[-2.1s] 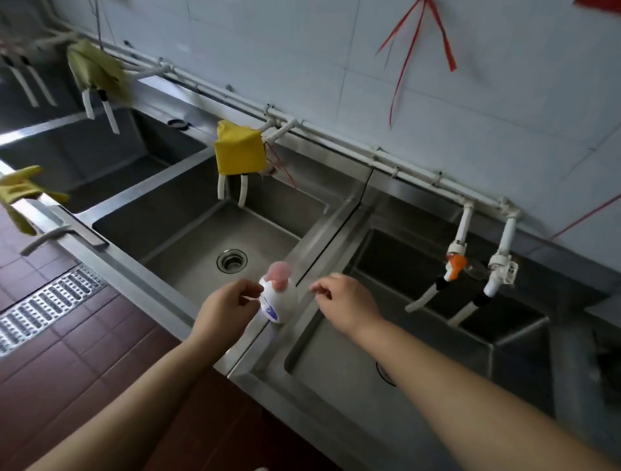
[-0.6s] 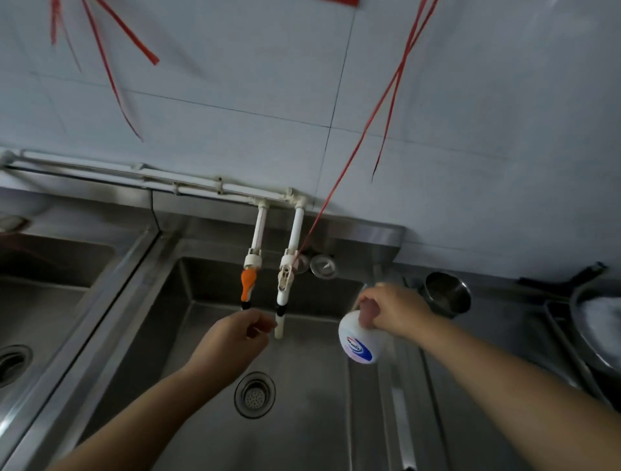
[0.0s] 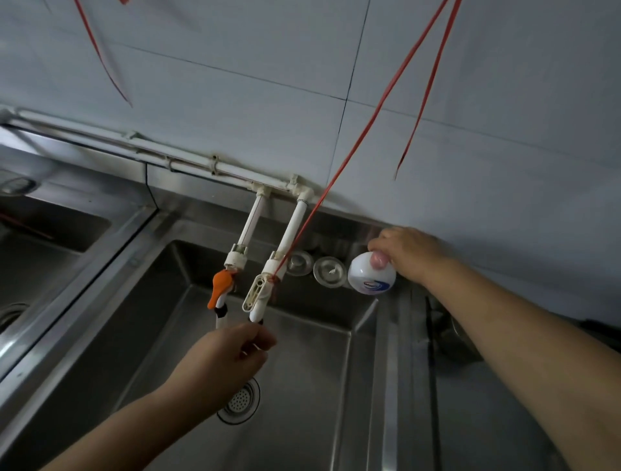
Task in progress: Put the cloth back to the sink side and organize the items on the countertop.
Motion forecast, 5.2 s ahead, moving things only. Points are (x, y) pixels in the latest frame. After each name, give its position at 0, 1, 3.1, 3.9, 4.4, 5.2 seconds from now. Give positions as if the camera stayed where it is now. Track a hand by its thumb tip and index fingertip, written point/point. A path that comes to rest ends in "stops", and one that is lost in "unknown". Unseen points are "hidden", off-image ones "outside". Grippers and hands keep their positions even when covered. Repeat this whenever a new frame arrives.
left hand: (266, 352)/(280, 343) (241, 361)/(255, 353) (210, 277)/(220, 269) unknown
right hand: (379, 260)/(373, 254) (388, 285)/(375, 268) unknown

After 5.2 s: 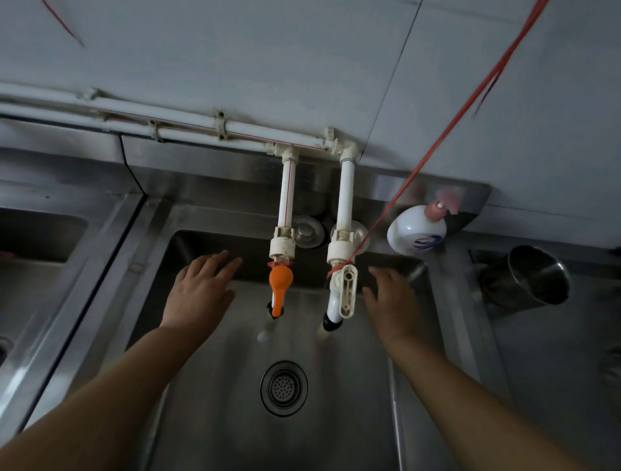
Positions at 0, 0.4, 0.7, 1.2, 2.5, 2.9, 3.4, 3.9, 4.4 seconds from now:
white squeegee: hidden hidden hidden hidden hidden hidden hidden outside (151, 245)
left hand: (232, 294)/(236, 256) (181, 388)/(181, 333) outside unknown
right hand: (367, 292)/(372, 272) (348, 358)/(348, 362) (243, 420)/(255, 416) outside outside unknown

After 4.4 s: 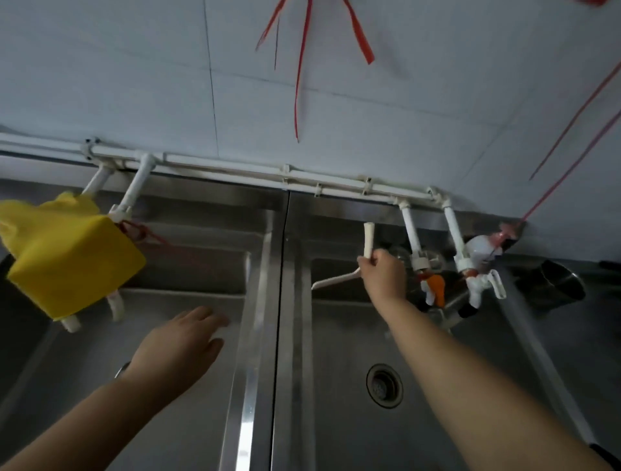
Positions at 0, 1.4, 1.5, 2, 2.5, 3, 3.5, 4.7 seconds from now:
white squeegee: (363, 264) (349, 246) stops
yellow rubber glove: (68, 254) (68, 254) (68, 254) (68, 254) (17, 255) outside outside outside
left hand: (228, 337)/(237, 314) (223, 325)/(230, 309) (209, 330)/(218, 315) outside/(28, 360) outside outside outside outside
right hand: (359, 257)/(362, 264) (334, 253)/(338, 250) (322, 256)/(324, 253) (128, 230)/(133, 245) outside outside outside outside

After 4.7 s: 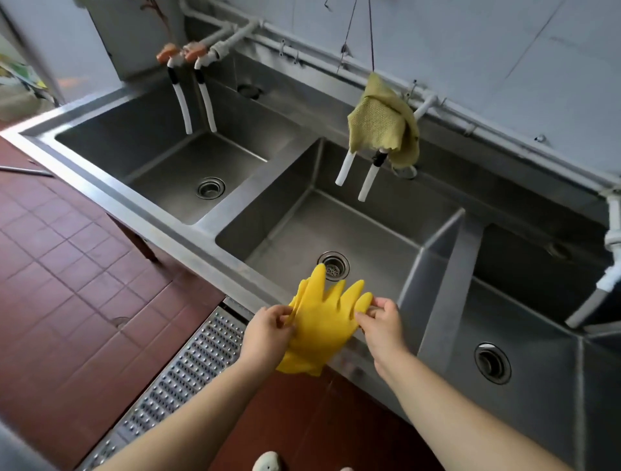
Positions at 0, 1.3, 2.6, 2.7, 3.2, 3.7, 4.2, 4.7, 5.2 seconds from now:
yellow rubber glove: (325, 319) (518, 424) outside outside outside outside outside outside outside
yellow rubber glove: (305, 340) (420, 392) outside outside outside outside outside outside outside
left hand: (292, 321)/(294, 309) (520, 409)/(547, 403) outside outside outside outside outside outside outside
right hand: (355, 315)/(365, 300) (552, 435)/outside outside outside outside outside outside outside outside

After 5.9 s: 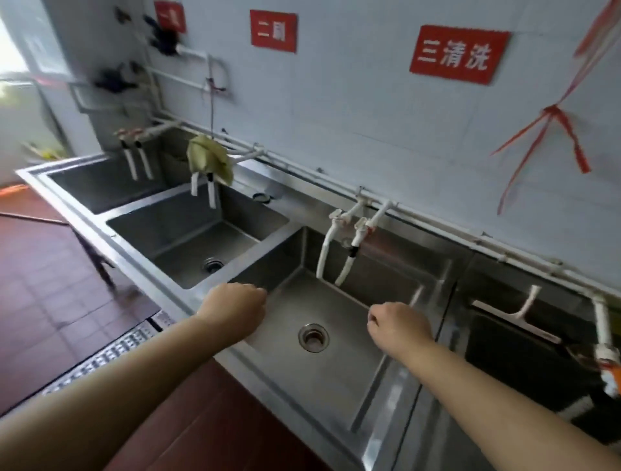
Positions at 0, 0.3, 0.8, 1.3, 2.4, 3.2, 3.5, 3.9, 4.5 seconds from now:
yellow-green cloth: (210, 158) (210, 158) (210, 158) (210, 158) (193, 151) (199, 171) (184, 206) (215, 264) (381, 423)
left hand: (267, 301)/(262, 306) (130, 286)/(130, 286) (100, 221)/(100, 227) (126, 185)/(126, 193) (146, 141)/(151, 140) (173, 117)/(173, 122) (154, 126)/(163, 133) (173, 174)/(170, 173) (339, 332)/(343, 333)
right hand: (373, 316)/(370, 321) (263, 287)/(264, 293) (218, 224)/(220, 231) (203, 171)/(205, 177) (182, 115)/(183, 117) (190, 150)/(193, 144) (206, 176)/(209, 177) (197, 243)/(208, 243) (416, 336)/(420, 343)

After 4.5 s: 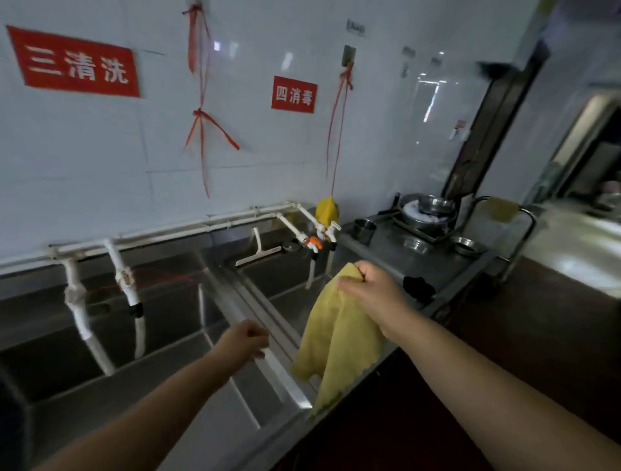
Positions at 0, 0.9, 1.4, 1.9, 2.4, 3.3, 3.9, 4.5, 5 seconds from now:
yellow-green cloth: (338, 340) (479, 282) (457, 266) (432, 228) (412, 226) (401, 225) (389, 241) (360, 236) (356, 248)
left hand: (266, 340)/(269, 337) (457, 290)/(448, 292) (435, 239)/(432, 245) (417, 208)/(416, 210) (391, 206)/(392, 210) (408, 212)/(404, 207) (388, 231)/(385, 235) (361, 234)/(359, 226) (357, 246)/(350, 240)
right hand: (336, 278)/(339, 279) (500, 243)/(503, 239) (494, 248)/(498, 236) (464, 224)/(461, 220) (433, 209)/(434, 212) (409, 204)/(403, 212) (397, 223)/(395, 225) (369, 227)/(369, 223) (368, 241)/(360, 235)

